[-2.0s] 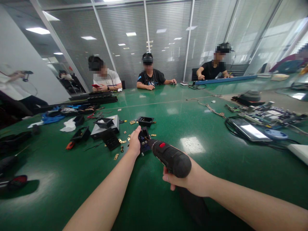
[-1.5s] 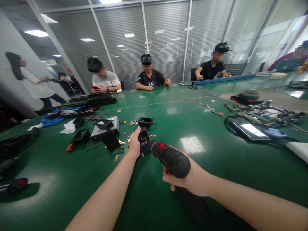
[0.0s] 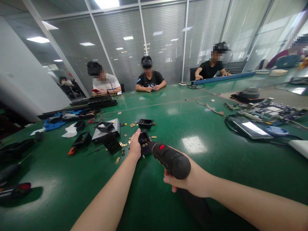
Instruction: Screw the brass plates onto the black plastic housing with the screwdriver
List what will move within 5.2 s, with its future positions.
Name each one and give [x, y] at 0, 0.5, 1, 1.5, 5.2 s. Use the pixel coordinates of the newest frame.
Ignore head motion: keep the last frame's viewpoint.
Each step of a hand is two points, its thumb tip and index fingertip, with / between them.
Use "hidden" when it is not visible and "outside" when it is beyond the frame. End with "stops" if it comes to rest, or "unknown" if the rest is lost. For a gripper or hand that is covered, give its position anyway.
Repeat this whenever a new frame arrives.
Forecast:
right hand: [161, 186]/[155, 152] [161, 186]/[155, 153] [160, 186]/[155, 151] [160, 186]/[157, 148] [161, 190]/[166, 176]

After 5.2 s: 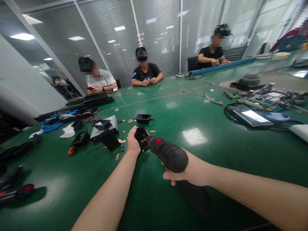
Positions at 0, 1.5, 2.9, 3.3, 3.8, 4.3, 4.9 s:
right hand: [160, 183]/[165, 170] [160, 184]/[166, 169] [164, 186]/[167, 170] [165, 187]/[169, 171] [164, 187]/[169, 172] [162, 187]/[167, 174] [165, 197]/[163, 176]

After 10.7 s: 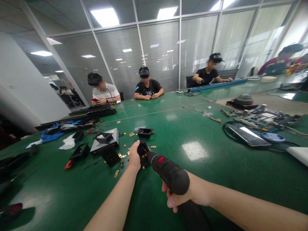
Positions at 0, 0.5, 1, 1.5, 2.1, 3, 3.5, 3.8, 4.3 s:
right hand: [166, 216]/[169, 196] [171, 215]/[160, 192] [172, 220]/[164, 193] [170, 219]/[167, 194] [171, 221]/[168, 195] [171, 222]/[167, 193] [170, 221]/[168, 194] stops

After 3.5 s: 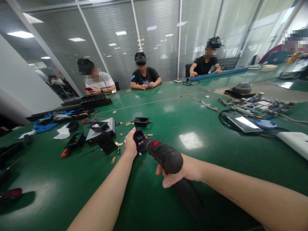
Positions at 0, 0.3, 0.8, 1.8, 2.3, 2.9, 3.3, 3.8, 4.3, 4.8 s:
right hand: [162, 198]/[161, 177] [163, 199]/[161, 176] [162, 198]/[161, 176] [164, 198]/[162, 175] [164, 199]/[162, 176] [163, 199]/[162, 176] [161, 197]/[162, 175] [160, 195]/[160, 171] [159, 177]/[156, 138] [157, 176]/[153, 147]

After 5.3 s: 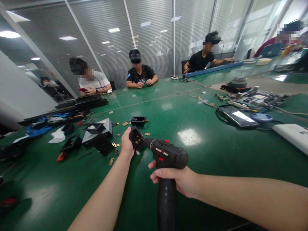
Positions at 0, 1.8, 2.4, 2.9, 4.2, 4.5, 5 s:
right hand: [152, 176]/[151, 168] [155, 186]/[151, 140] [156, 183]/[152, 139] stops

